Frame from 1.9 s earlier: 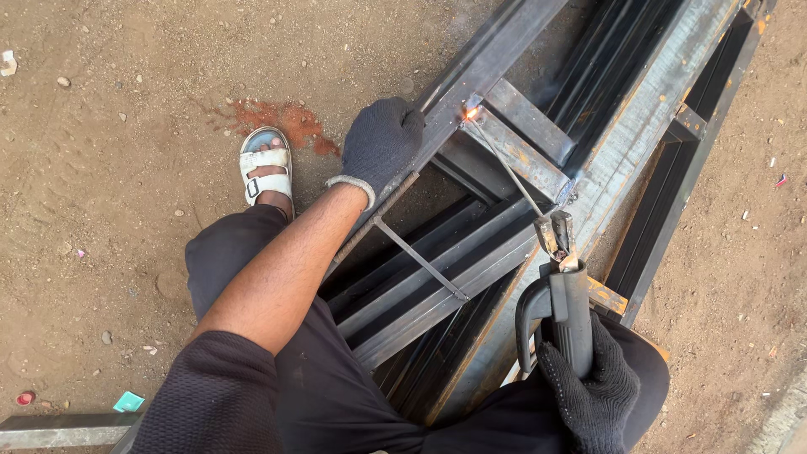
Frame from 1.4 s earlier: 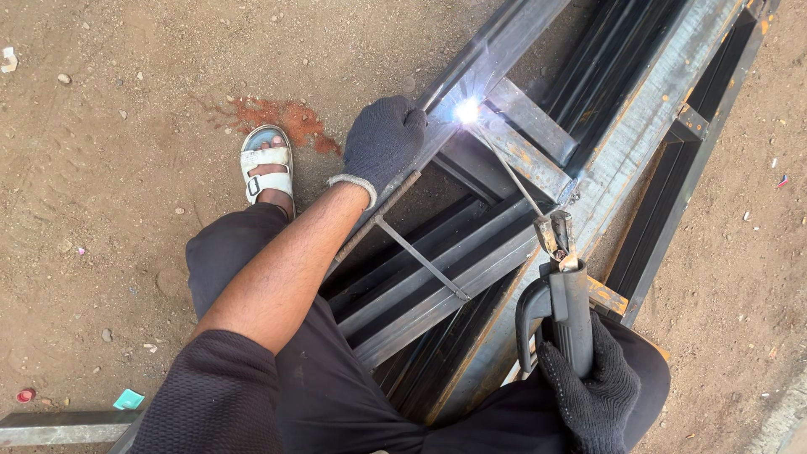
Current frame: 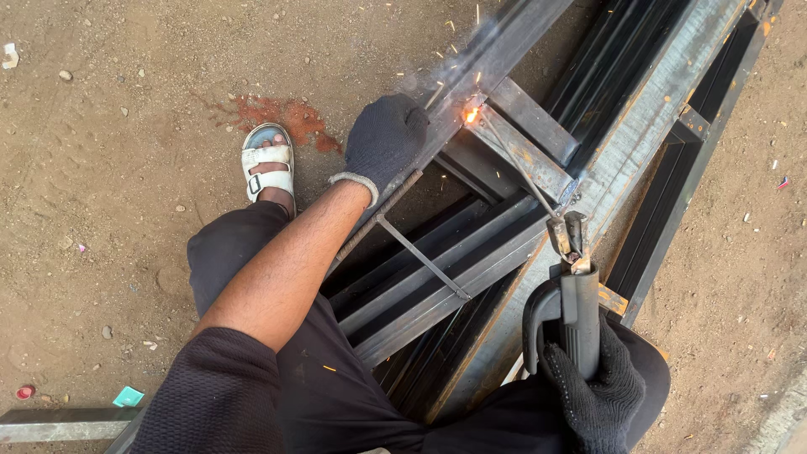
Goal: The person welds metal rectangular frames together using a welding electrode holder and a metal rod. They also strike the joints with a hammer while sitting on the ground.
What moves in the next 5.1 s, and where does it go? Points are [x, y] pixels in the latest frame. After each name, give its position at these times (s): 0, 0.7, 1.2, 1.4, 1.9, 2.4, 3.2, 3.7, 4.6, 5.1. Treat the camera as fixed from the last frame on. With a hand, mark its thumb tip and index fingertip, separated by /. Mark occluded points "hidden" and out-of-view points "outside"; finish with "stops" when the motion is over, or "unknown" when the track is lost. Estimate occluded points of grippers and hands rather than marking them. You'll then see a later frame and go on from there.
black welding electrode holder: [579, 295] [568, 294] [568, 297] [566, 296] [562, 298] [614, 268] [427, 95] [354, 2] hidden hidden
T-shaped metal chipping hammer: [407, 243] [407, 243] [407, 243] [407, 243] [407, 243] [407, 243] [407, 243] [375, 216] hidden hidden
thin metal rod: [434, 96] [434, 97] [434, 97] [433, 94] [432, 97] [370, 41] hidden hidden hidden hidden
left hand: [418, 117]/[415, 124] [422, 113]/[415, 128] [421, 111]/[416, 118] [421, 111]/[413, 121] [418, 109]/[409, 128] [377, 80]/[384, 73] [374, 142]/[390, 139] [330, 52]/[345, 51] [288, 264]/[279, 253] [360, 107]/[354, 110]
right hand: [550, 351]/[595, 316] [544, 351]/[587, 315] [546, 352]/[590, 316] [546, 352]/[587, 316] [544, 353]/[584, 318] [569, 325]/[602, 301] [421, 194]/[444, 161] [389, 248]/[410, 223] [298, 327]/[291, 297] [362, 260]/[361, 241]

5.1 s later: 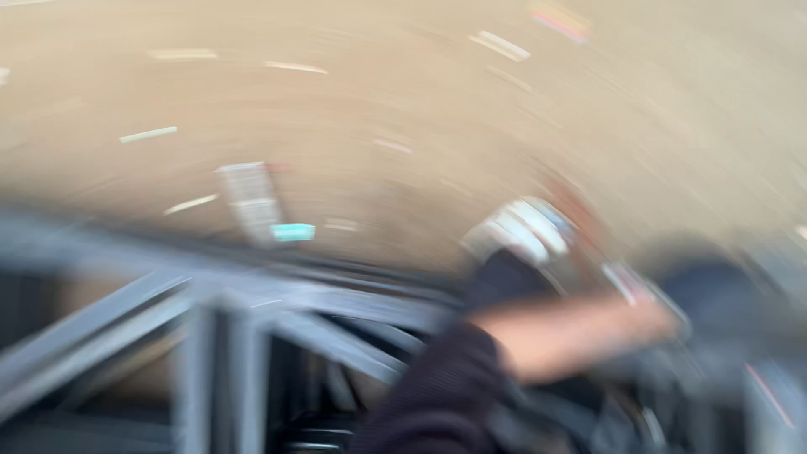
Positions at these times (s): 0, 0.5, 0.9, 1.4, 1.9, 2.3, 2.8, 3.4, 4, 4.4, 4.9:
T-shaped metal chipping hammer: hidden [754, 365] [724, 328] [729, 322] [749, 326] [750, 333] outside [714, 326] [800, 358] outside [746, 348]
left hand: [572, 233]/[563, 229] [624, 195]/[615, 204] [616, 199]/[603, 206] [610, 193]/[602, 203] [612, 191]/[602, 201] [615, 189]/[602, 200] [614, 189]/[603, 199] [613, 194]/[601, 203] [616, 194]/[607, 201] [619, 192]/[609, 200] [613, 200]/[604, 207]
right hand: [520, 326]/[514, 311] [694, 370]/[661, 379] [683, 340]/[651, 342] [688, 327]/[678, 338] [704, 335]/[681, 353] [706, 337]/[684, 357] [742, 351]/[711, 358] [675, 320]/[659, 343] [725, 360]/[699, 369] [733, 369]/[703, 372] [701, 336]/[677, 344]

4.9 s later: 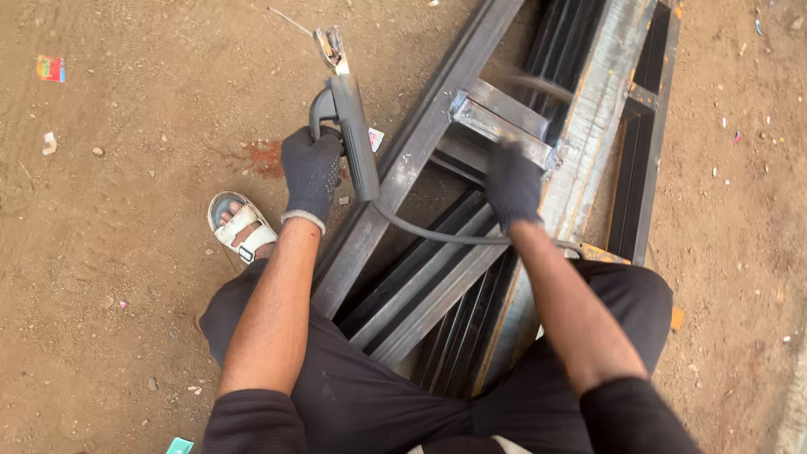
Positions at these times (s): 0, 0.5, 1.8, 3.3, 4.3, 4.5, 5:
black welding electrode holder: [348, 107] [346, 113] [345, 109] [351, 114] [311, 149] [367, 129] [578, 135]
T-shaped metal chipping hammer: [522, 111] [512, 109] [558, 96] [417, 246] stops
left hand: [331, 135]/[337, 143] [330, 134]/[336, 146] [327, 135]/[334, 146] [339, 145]/[341, 147] [324, 186]/[318, 177] [373, 167]/[370, 154] [406, 136]/[414, 149]
right hand: [500, 131]/[501, 150] [499, 137]/[508, 154] [522, 151]/[526, 157] [441, 268]/[448, 244] [511, 227]/[507, 199] [479, 203]/[492, 154] [540, 176]/[574, 131]

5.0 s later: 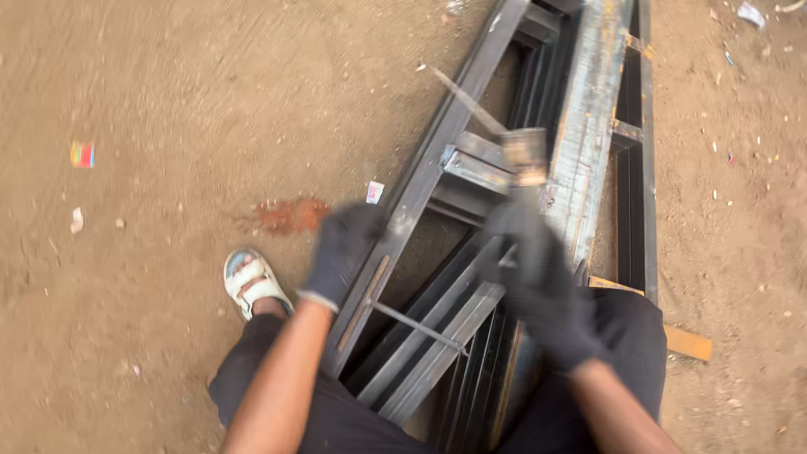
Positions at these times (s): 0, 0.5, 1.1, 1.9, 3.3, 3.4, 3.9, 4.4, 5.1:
black welding electrode holder: [527, 212] [538, 246] [497, 247] [514, 244] [517, 236] stops
left hand: [372, 214]/[383, 223] [347, 178]/[354, 175] [354, 183]/[364, 177] [350, 184]/[359, 177] [354, 190]/[364, 185] stops
right hand: [495, 253]/[524, 207] [519, 299]/[562, 253] [497, 301]/[524, 253] [504, 299]/[542, 253] [504, 291]/[544, 245] stops

